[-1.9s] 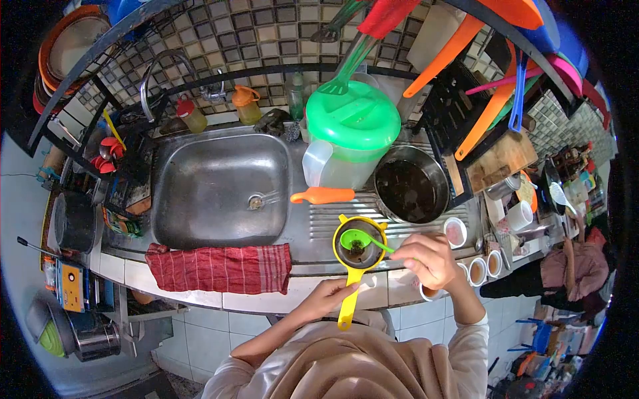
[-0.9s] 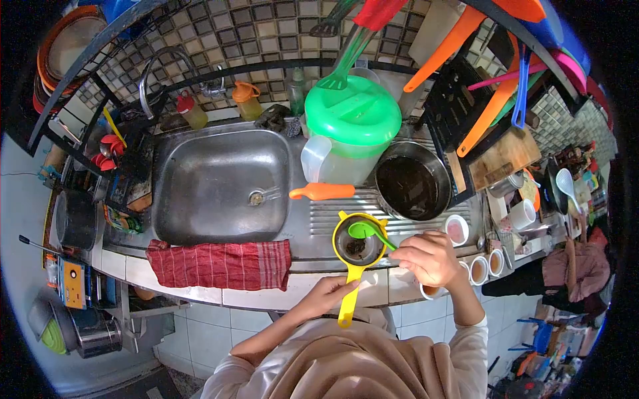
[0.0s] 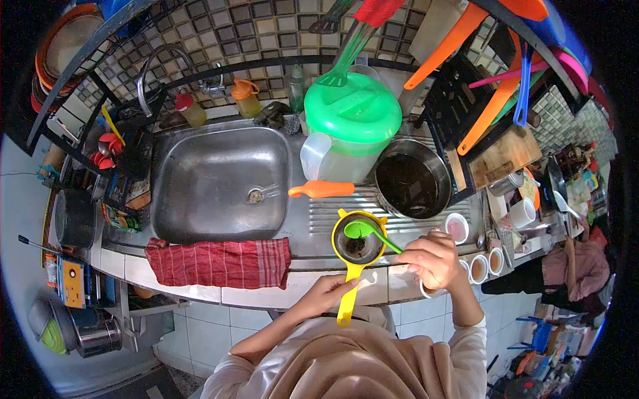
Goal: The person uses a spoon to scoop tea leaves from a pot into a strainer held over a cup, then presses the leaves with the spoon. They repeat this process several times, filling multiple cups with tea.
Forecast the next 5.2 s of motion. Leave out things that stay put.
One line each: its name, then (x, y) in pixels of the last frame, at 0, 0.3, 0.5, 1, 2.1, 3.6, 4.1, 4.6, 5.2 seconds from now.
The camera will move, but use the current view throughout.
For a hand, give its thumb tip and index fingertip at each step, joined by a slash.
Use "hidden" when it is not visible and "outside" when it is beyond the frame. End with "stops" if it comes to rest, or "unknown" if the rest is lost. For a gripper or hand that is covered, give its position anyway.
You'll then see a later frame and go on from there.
green plastic spoon: (365, 228) (365, 229) (363, 235) (369, 236) (353, 232) (370, 221) (434, 193) (423, 196) (404, 195)
right hand: (404, 269)/(400, 259) (405, 267)/(402, 258) (400, 270)/(398, 261) (398, 258)/(397, 251) (362, 238)/(381, 252) (426, 246)/(428, 260) (461, 170)/(456, 192) (447, 166)/(442, 185) (455, 169)/(452, 181)

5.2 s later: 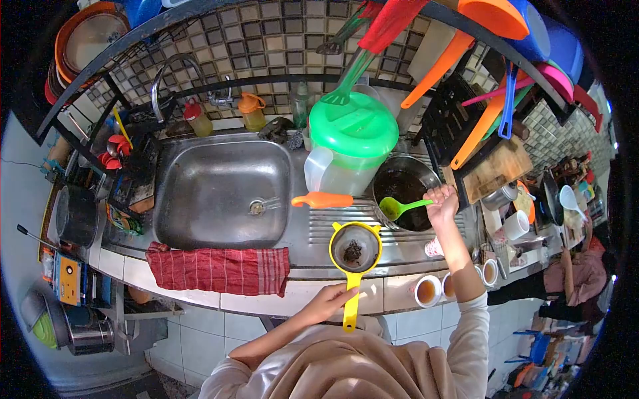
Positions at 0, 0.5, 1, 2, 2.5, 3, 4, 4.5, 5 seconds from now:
green plastic spoon: (400, 208) (415, 201) (421, 194) (407, 201) (405, 200) (399, 198) (411, 201) (380, 243) (366, 247)
right hand: (450, 183)/(446, 195) (463, 178)/(457, 191) (432, 173)/(429, 178) (423, 185)/(414, 197) (432, 182)/(424, 193) (435, 179)/(425, 190) (458, 178)/(450, 194) (407, 229)/(408, 240) (388, 296)/(387, 285)

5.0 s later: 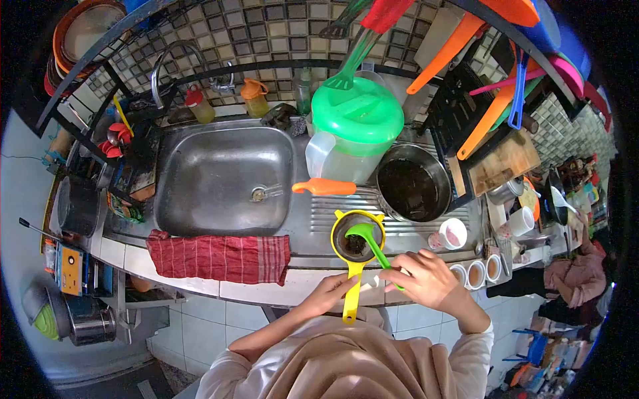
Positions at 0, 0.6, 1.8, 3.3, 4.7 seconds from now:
green plastic spoon: (368, 236) (378, 240) (367, 250) (363, 246) (366, 239)
left hand: (355, 280)/(355, 289) (357, 287)/(358, 287) (356, 295)/(361, 296) (354, 274)/(367, 282) (356, 269)/(365, 283)
right hand: (390, 289)/(389, 277) (389, 285)/(390, 274) (387, 246)/(386, 252) (378, 216)/(375, 235) (398, 220)/(391, 231)

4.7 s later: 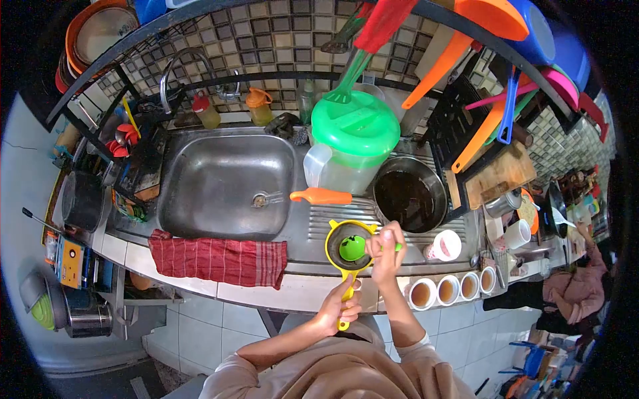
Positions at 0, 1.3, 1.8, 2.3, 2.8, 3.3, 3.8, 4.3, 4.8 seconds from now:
green plastic spoon: (357, 247) (353, 240) (353, 247) (357, 244) (358, 242) (361, 242) (356, 246) (370, 241) (407, 218)
left hand: (348, 276)/(356, 290) (348, 287)/(357, 291) (352, 295)/(363, 291) (348, 285)/(357, 291) (348, 286)/(360, 289) (349, 280)/(361, 288) (350, 284)/(362, 291) (348, 276)/(358, 290) (350, 275)/(356, 290)
right hand: (388, 230)/(382, 241) (345, 299)/(341, 288) (350, 311)/(344, 298) (349, 304)/(343, 293) (348, 303)/(346, 290) (352, 305)/(350, 291) (349, 310)/(347, 296) (371, 297)/(372, 292) (405, 232)/(403, 238)

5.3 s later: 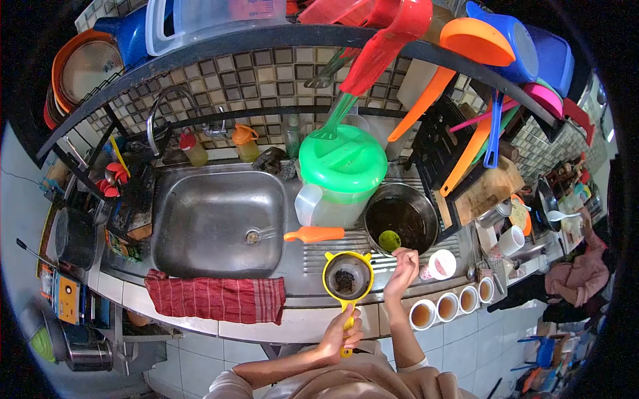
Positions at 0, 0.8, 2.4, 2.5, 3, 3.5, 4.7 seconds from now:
green plastic spoon: (392, 244) (397, 247) (391, 232) (393, 230) (392, 232) (391, 233) (395, 228)
right hand: (405, 258)/(400, 260) (404, 251)/(401, 253) (429, 227)/(416, 225) (430, 225)/(417, 223) (429, 225)/(417, 224) (431, 224)/(418, 223) (431, 218)/(419, 220)

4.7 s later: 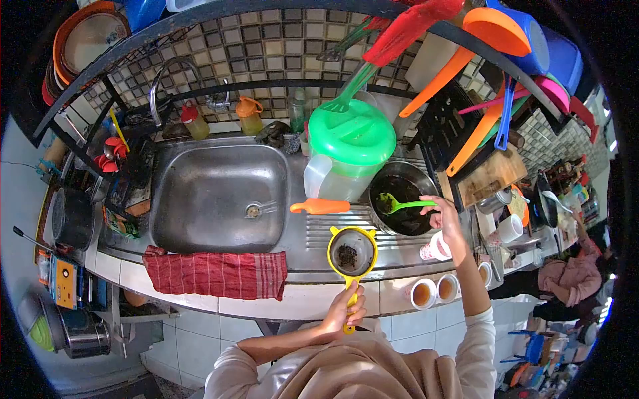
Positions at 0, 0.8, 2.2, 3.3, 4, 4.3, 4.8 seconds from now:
green plastic spoon: (399, 205) (399, 207) (374, 243) (355, 249) (348, 244) (346, 243) (358, 237)
right hand: (436, 198)/(424, 199) (436, 197)/(423, 199) (417, 231)/(402, 238) (385, 234)/(375, 242) (377, 239)/(383, 259) (370, 232)/(374, 255) (402, 244)/(396, 261)

